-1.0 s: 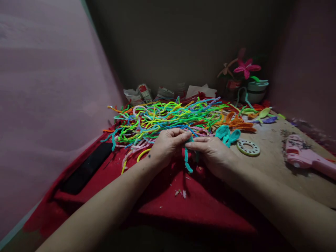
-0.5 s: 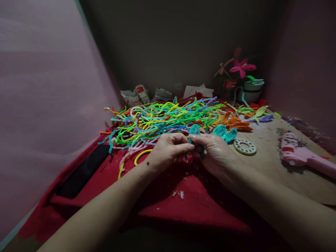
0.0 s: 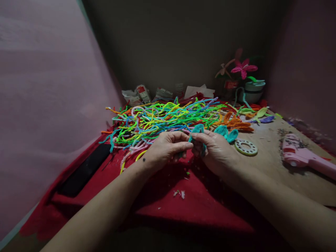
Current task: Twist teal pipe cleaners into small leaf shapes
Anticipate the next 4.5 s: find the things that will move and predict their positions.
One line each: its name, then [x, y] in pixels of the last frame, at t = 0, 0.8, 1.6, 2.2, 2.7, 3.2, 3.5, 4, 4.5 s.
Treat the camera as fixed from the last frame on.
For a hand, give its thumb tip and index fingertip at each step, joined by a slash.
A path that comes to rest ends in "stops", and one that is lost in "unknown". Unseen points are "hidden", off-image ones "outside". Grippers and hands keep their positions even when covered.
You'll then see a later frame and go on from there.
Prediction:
teal pipe cleaner leaf: [195, 132] [198, 128] [192, 134] [194, 136] [189, 137] [190, 138] [192, 142] [193, 148] [192, 149]
scissors with red and yellow handles: [141, 155] [141, 155] [141, 155] [141, 155] [158, 159] [146, 167] [156, 169] [164, 167] [163, 166]
left hand: [194, 146]/[192, 147] [190, 140]/[184, 147] [188, 138]/[185, 143] [187, 140]/[187, 145] [158, 154]/[156, 156] [141, 171]/[139, 174] [151, 174]/[151, 177] [159, 170]/[158, 175] [157, 169]/[158, 173]
right hand: [192, 135]/[198, 138] [195, 129]/[197, 131] [189, 139]/[190, 138] [187, 140]/[190, 141] [187, 140]/[190, 139] [191, 139]/[192, 138] [193, 141]/[192, 139] [191, 147]/[191, 145] [193, 150]/[191, 145]

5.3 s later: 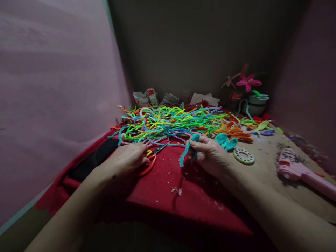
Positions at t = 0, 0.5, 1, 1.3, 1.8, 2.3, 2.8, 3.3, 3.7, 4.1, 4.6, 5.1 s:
left hand: [150, 156]/[147, 157] [180, 154]/[184, 152] [190, 161]/[199, 164] [189, 150]/[197, 152] [182, 149]/[184, 152] [185, 155]/[186, 158] [181, 147]/[177, 148] [188, 152]/[184, 153] [190, 155]/[183, 151] [190, 157]/[184, 150] [189, 154]/[188, 150] [183, 144]/[181, 148]
right hand: [190, 143]/[193, 144] [190, 142]/[194, 143] [188, 146]/[193, 145] [191, 142]/[195, 138] [189, 147]/[194, 149] [187, 150]/[194, 154] [186, 148]/[191, 153] [186, 147]/[192, 154] [186, 145]/[190, 152] [186, 146]/[192, 150] [190, 143]/[195, 146] [189, 146]/[190, 148]

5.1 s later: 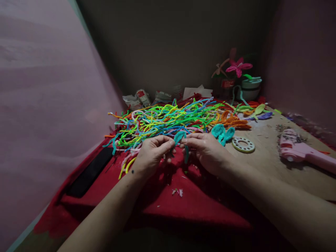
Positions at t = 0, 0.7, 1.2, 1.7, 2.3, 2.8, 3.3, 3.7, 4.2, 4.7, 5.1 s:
teal pipe cleaner leaf: [180, 137] [177, 137] [177, 140] [176, 141] [183, 144] [182, 145] [180, 153] [177, 148] [179, 152] stops
left hand: [177, 142]/[175, 147] [179, 149]/[175, 150] [181, 152]/[181, 147] [180, 152]/[183, 151] [180, 160]/[181, 165] [179, 153]/[180, 153] [178, 149]/[177, 148] [175, 143]/[174, 144] [179, 147]/[177, 147] [175, 144]/[175, 146] [179, 145]/[173, 155]
right hand: [183, 144]/[184, 145] [181, 139]/[187, 140] [185, 146]/[183, 148] [179, 146]/[184, 147] [181, 144]/[184, 149] [179, 144]/[187, 150] [177, 150]/[183, 157] [176, 155]/[180, 164] [177, 158]/[181, 164] [174, 159]/[181, 169] [179, 153]/[179, 158]

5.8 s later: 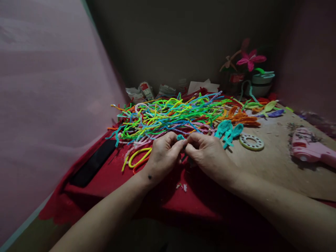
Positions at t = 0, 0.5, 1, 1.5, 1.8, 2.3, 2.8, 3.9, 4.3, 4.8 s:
teal pipe cleaner leaf: [182, 140] [184, 146] [182, 139] [182, 143] [183, 150] [185, 145] [187, 143] [200, 120] [198, 123] [191, 131]
left hand: [188, 141]/[179, 149] [186, 139]/[177, 148] [187, 141]/[178, 150] [187, 141]/[180, 147] [183, 138]/[182, 140] [186, 131]/[180, 138] [188, 128]/[184, 138] [196, 132]/[193, 138] [201, 137]/[196, 143] [190, 130]/[185, 138]
right hand: [188, 145]/[188, 152] [188, 145]/[187, 151] [189, 148]/[190, 153] [183, 151]/[189, 158] [182, 155]/[191, 160] [183, 147]/[192, 151] [186, 143]/[195, 146] [196, 123]/[199, 130] [193, 127]/[198, 136] [194, 130]/[198, 139]

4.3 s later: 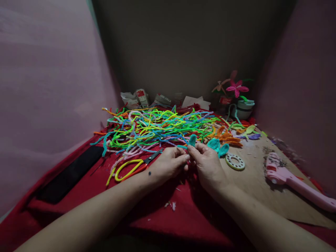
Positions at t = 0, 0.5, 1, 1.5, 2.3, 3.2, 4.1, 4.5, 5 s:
teal pipe cleaner leaf: [192, 142] [184, 149] [183, 151] [186, 148] [186, 150] [186, 149] [191, 145] [192, 146] [204, 129]
left hand: [194, 156]/[188, 161] [184, 148]/[179, 155] [181, 150]/[178, 156] [180, 146]/[182, 152] [180, 158]/[178, 163] [183, 157]/[181, 168] [185, 159]/[186, 170] [190, 162]/[184, 174] [195, 143]/[190, 154]
right hand: [187, 146]/[190, 154] [187, 148]/[190, 157] [182, 157]/[189, 161] [183, 152]/[191, 157] [184, 154]/[191, 163] [183, 155]/[184, 160] [187, 146]/[189, 152] [188, 145]/[191, 148] [175, 173]/[177, 181]

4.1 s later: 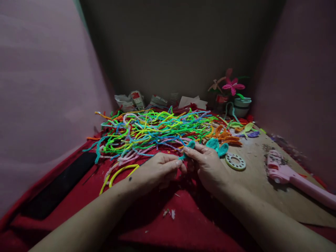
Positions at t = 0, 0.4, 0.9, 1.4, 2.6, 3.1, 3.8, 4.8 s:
teal pipe cleaner leaf: [189, 148] [190, 148] [201, 130] [218, 141] [211, 143] hidden hidden hidden
long teal pipe cleaner: hidden hidden hidden hidden [163, 95] [170, 137] [183, 137] [177, 140]
left hand: [184, 162]/[185, 174] [189, 165]/[183, 178] [194, 145]/[189, 156] [214, 146]/[201, 155] [154, 107]/[155, 108] [151, 135]/[155, 139] [166, 126]/[171, 135] [155, 123]/[157, 126]
right hand: [185, 148]/[187, 155] [186, 147]/[189, 150] [173, 178]/[175, 187] [170, 198]/[175, 208] [177, 155]/[174, 156] [191, 128]/[188, 137] [208, 124]/[205, 134] [209, 127]/[202, 125]

